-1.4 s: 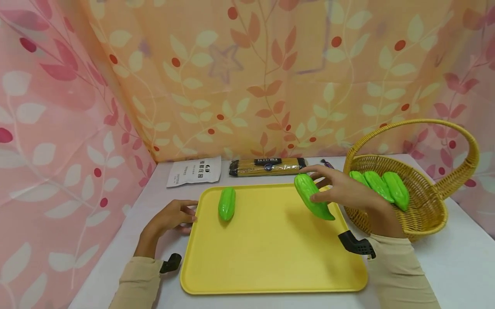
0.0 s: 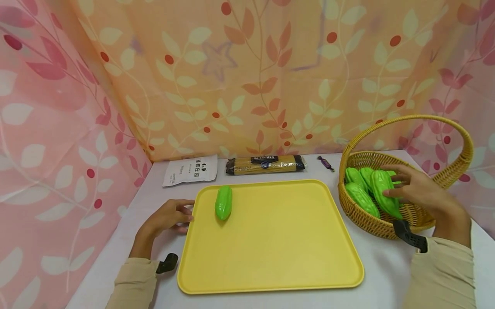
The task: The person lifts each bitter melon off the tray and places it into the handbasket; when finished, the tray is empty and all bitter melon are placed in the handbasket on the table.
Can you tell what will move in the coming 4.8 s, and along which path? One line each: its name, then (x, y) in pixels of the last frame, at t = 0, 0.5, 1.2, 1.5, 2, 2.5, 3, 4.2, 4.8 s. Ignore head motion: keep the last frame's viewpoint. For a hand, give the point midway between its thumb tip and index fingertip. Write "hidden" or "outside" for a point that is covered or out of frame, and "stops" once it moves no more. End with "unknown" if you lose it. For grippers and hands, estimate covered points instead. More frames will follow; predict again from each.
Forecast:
green bitter melon: (385, 193) (382, 199) (385, 204) stops
green bitter melon: (224, 203) (224, 203) (224, 203) (224, 203) (224, 203) (224, 203) (224, 203) (233, 210) (259, 209)
right hand: (382, 180) (382, 185) (373, 168) (345, 170) (297, 181) (266, 195) (242, 202) (225, 205) (248, 200)

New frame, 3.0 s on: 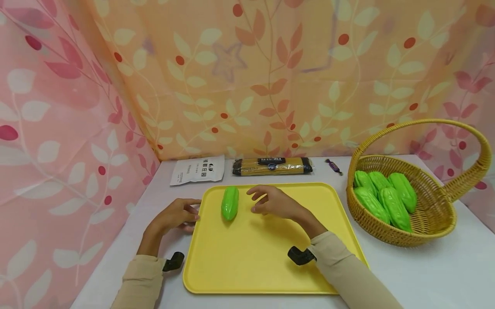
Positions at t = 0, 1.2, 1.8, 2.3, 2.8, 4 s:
green bitter melon: (230, 203) (239, 211) (265, 210) (289, 205) (337, 195) (418, 202)
right hand: (249, 203) (231, 206) (255, 201) (280, 196) (329, 183) (423, 189)

